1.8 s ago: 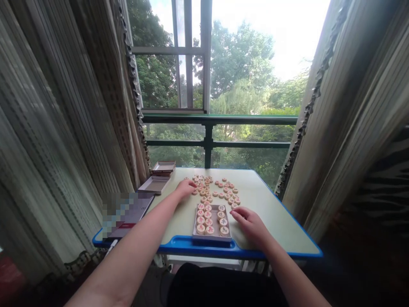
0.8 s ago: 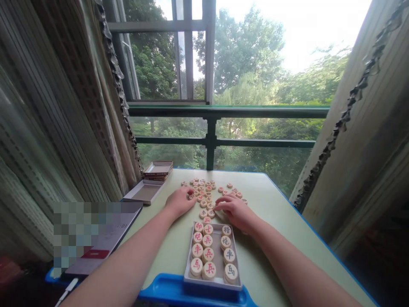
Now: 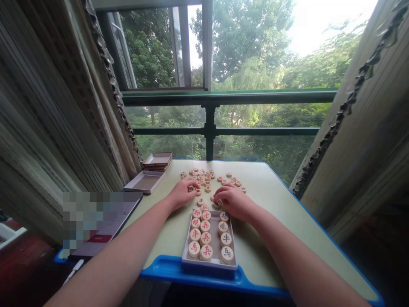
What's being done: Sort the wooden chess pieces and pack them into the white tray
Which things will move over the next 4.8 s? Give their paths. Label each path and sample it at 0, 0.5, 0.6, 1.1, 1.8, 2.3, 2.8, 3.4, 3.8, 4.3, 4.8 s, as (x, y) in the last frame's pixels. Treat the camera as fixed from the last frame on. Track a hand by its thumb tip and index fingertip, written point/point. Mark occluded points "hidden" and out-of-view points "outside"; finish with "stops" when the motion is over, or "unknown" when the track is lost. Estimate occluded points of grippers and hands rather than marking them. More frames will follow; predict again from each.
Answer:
left hand: (196, 190)/(199, 189) (195, 194)/(199, 188) (195, 194)/(199, 189) (202, 196)/(204, 191) (206, 202)/(206, 196) (206, 190)/(211, 187) (205, 187)/(208, 189) (207, 186)/(210, 183) (205, 189)/(210, 186) (207, 195)/(209, 190) (201, 189)/(206, 188)
right hand: (225, 200)/(212, 204) (220, 198)/(214, 198) (222, 198)/(215, 198) (215, 201)/(210, 199) (218, 201)/(213, 196) (222, 195)/(218, 196) (219, 199)/(215, 198) (219, 196)/(213, 196) (222, 194)/(216, 195) stops

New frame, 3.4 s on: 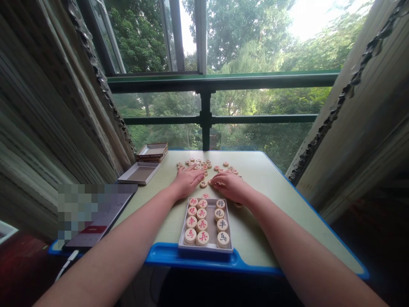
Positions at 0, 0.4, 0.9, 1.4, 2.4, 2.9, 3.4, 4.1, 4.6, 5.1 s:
left hand: (204, 175)/(207, 172) (202, 178)/(207, 175) (204, 184)/(206, 179) (198, 178)/(202, 177) (182, 174)/(187, 172) (186, 174)/(188, 168) (186, 176)/(186, 174) (198, 185)/(195, 182) (197, 183)/(198, 180) (200, 185)/(205, 183)

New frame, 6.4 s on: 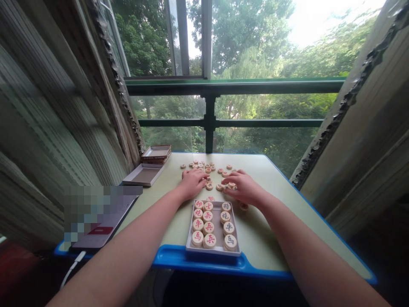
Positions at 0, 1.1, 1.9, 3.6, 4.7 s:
left hand: (206, 179)/(210, 177) (204, 175)/(207, 174) (203, 174)/(204, 173) (185, 171)/(186, 166) (187, 173)/(194, 170)
right hand: (225, 189)/(222, 185) (250, 180)/(246, 178) (247, 191)/(249, 187) (203, 170)/(195, 171) (219, 166)/(211, 164)

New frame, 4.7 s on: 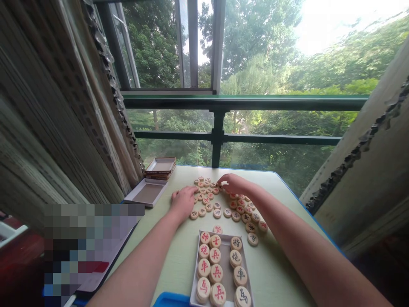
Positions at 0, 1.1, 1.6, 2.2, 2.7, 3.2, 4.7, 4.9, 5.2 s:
left hand: (191, 194)/(199, 189) (189, 200)/(195, 194) (192, 201)/(195, 195) (191, 199)/(193, 193) (186, 197)/(191, 192) (195, 199)/(193, 197) (187, 193)/(194, 187) stops
right hand: (226, 186)/(217, 183) (208, 191)/(202, 188) (203, 200)/(196, 200) (201, 203)/(196, 203) (198, 203)/(194, 205) (209, 200)/(205, 195) (222, 190)/(214, 187) (220, 187)/(212, 184) (217, 186)/(208, 185)

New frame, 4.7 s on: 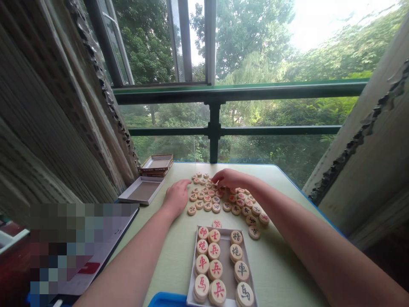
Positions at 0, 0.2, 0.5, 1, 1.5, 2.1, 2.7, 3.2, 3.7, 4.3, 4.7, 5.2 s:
round wooden chess piece with a black character: hidden hidden hidden hidden (207, 184) (209, 182) (220, 196) (221, 197) (221, 205) (224, 223) (227, 226) (227, 226)
left hand: (184, 188)/(192, 183) (185, 188)/(192, 183) (187, 189)/(194, 184) (186, 190)/(194, 185) (187, 189)/(194, 185) (209, 188)/(207, 176) (218, 201)/(218, 192) (218, 203)/(218, 195) (221, 212)/(222, 204) (219, 224)/(219, 217) (216, 227)/(219, 220) (222, 224)/(221, 223)
right hand: (221, 184)/(213, 181) (219, 181)/(210, 178) (215, 181)/(206, 179) (220, 185)/(208, 182) (207, 186)/(205, 183) (208, 186)/(207, 179) (222, 201)/(219, 185) (226, 202)/(221, 191) (225, 208)/(221, 203) (230, 231)/(228, 223) (230, 243)/(227, 234) (227, 236)/(225, 225)

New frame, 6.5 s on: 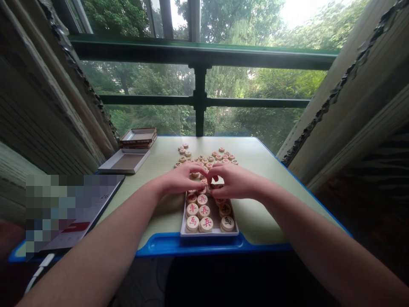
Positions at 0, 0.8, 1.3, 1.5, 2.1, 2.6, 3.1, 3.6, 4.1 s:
round wooden chess piece with a black character: (210, 188) (210, 196) stops
left hand: (206, 185)/(209, 180) (205, 186)/(210, 181) (205, 186)/(210, 182) (205, 186)/(210, 182) (206, 186)/(210, 183) (204, 185)/(210, 180) (200, 174)/(205, 173) (195, 171)/(200, 170) (191, 166)/(195, 167)
right hand: (213, 191)/(209, 186) (215, 197)/(212, 196) (213, 204)/(221, 211) (214, 203)/(221, 210) (215, 202)/(213, 210) (216, 202)/(223, 209) (219, 182)/(218, 188) (219, 197)/(217, 205) (220, 193)/(216, 196)

